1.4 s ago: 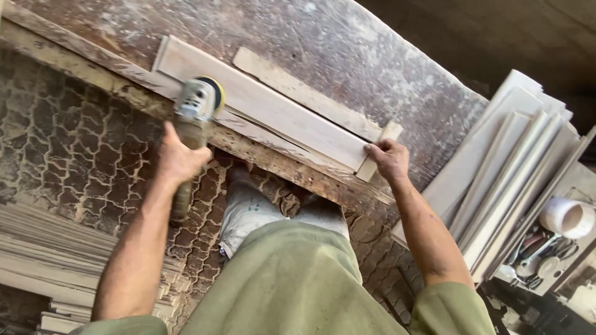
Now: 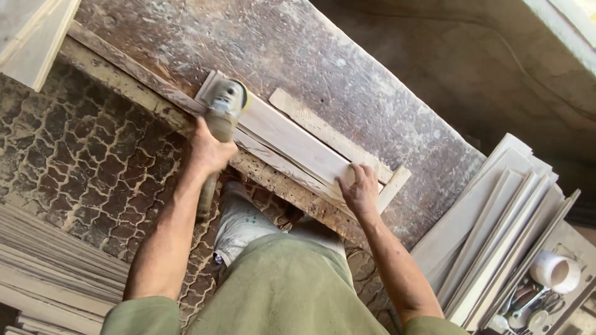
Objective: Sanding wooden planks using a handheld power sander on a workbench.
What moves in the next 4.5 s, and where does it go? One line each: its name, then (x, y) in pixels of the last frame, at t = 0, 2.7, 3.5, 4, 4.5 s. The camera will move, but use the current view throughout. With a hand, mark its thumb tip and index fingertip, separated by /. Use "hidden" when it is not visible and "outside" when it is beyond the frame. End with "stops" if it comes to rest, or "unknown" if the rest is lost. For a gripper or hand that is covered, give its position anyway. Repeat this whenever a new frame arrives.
handheld power sander with yellow disc: (222, 123) hidden (138, 195) (146, 200) (173, 209)
pale wooden plank: (284, 138) hidden hidden hidden outside
pinkish-brown wooden plank: hidden (495, 262) (507, 262) (524, 259) (339, 148)
right hand: (337, 181)/(349, 168) (455, 261)/(463, 274) (476, 259)/(481, 275) (488, 280)/(490, 275) (359, 182)/(352, 169)

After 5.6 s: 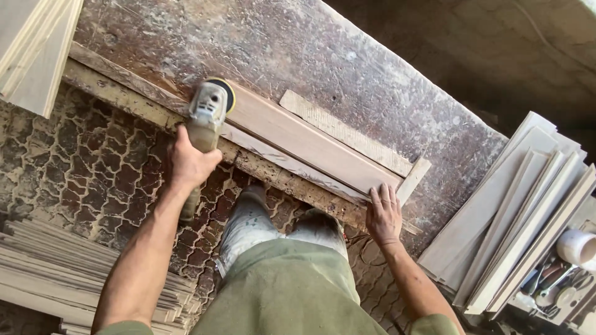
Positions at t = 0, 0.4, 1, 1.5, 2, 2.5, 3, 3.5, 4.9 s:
handheld power sander with yellow disc: (205, 126) (293, 160) (343, 182) (213, 124) (223, 141) (224, 151) (297, 183) (317, 190) (230, 130)
pinkish-brown wooden plank: (307, 141) (313, 138) (315, 135) (312, 144) (311, 141) (307, 141) (295, 129) (298, 133) (311, 134)
left hand: (217, 154)/(195, 132) (296, 185)/(280, 163) (336, 205)/(326, 183) (229, 153)/(206, 130) (228, 169)/(214, 147) (229, 179)/(213, 162) (295, 210)/(281, 187) (311, 216)/(299, 192) (247, 161)/(214, 133)
right hand: (368, 201)/(371, 185) (369, 206)/(376, 195) (390, 200)/(398, 192) (388, 184)/(400, 181) (398, 184)/(408, 182) (401, 184)/(409, 181) (388, 173)/(392, 174) (393, 174)/(396, 174) (415, 206)/(416, 204)

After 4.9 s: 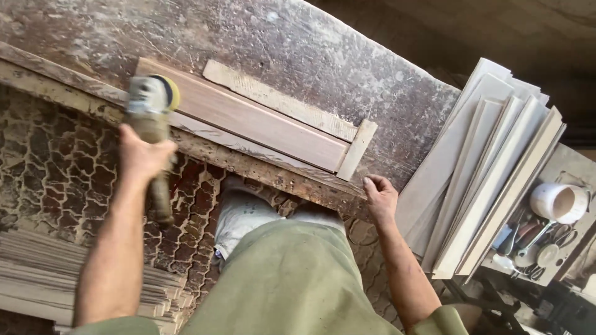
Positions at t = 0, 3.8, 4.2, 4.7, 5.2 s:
handheld power sander with yellow disc: (149, 121) (126, 190) (112, 215) (64, 174) (91, 100)
pale wooden plank: hidden (525, 147) (237, 104) (195, 71) (216, 93)
left hand: (172, 151)/(134, 127) (141, 204)/(127, 202) (128, 223)/(118, 217) (81, 186)/(70, 172) (112, 126)/(91, 110)
right hand: (365, 180)/(367, 176) (482, 192)/(488, 181) (255, 125)/(249, 104) (195, 99)/(201, 70) (287, 144)/(287, 127)

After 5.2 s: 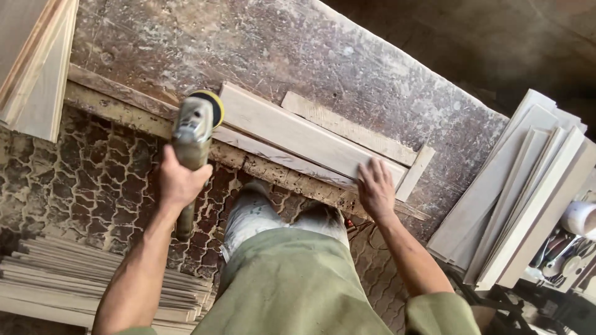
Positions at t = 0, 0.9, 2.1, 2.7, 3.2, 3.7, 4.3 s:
handheld power sander with yellow disc: (193, 144) (351, 193) (289, 169) (324, 182) (284, 178) (268, 163) (300, 189)
pale wooden plank: (309, 140) (295, 144) (310, 148) (296, 133) (303, 149) (285, 129) (302, 148)
left hand: (212, 169)/(190, 153) (349, 217)/(334, 195) (297, 200)/(274, 178) (324, 206)/(305, 184) (287, 205)/(269, 189) (275, 190)/(255, 170) (301, 217)/(285, 198)
right hand: (354, 178)/(357, 163) (398, 212)/(403, 204) (394, 177)/(397, 174) (388, 171)/(388, 169) (393, 177)/(397, 176) (381, 167)/(385, 168) (396, 173)/(399, 174)

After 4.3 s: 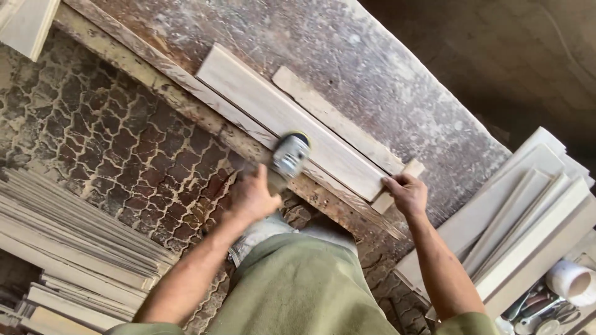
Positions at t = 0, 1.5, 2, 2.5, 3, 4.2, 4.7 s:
handheld power sander with yellow disc: (282, 169) (338, 200) (203, 106) (294, 188) (176, 181) hidden hidden
pale wooden plank: (292, 124) (281, 116) (294, 126) (292, 129) (303, 146) outside hidden
left hand: (276, 197)/(265, 175) (322, 221)/(319, 195) (220, 138)/(199, 114) (284, 212)/(277, 186) (195, 193)/(180, 179) unknown
right hand: (384, 181)/(388, 182) (392, 171)/(390, 172) (367, 180)/(379, 166) (371, 176)/(377, 170) (278, 138)/(286, 116) outside (447, 204)/(475, 209)

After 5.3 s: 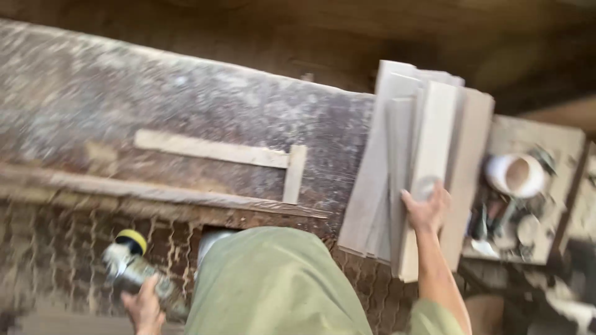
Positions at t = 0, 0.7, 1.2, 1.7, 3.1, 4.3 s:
handheld power sander with yellow disc: (138, 274) (105, 296) (75, 262) (107, 199) (168, 198) (96, 204)
pale wooden plank: (428, 177) (144, 166) (153, 173) (175, 173) (169, 171) (159, 179)
left hand: (149, 278)/(135, 285) (125, 300)/(112, 296) (104, 266)/(81, 264) (130, 214)/(108, 203) (179, 221)/(159, 209) (115, 224)/(96, 211)
right hand: (402, 192)/(434, 177) (180, 188)/(171, 168) (219, 198)/(210, 184) (275, 214)/(271, 194) (280, 195)/(289, 181) (274, 178)/(279, 171)

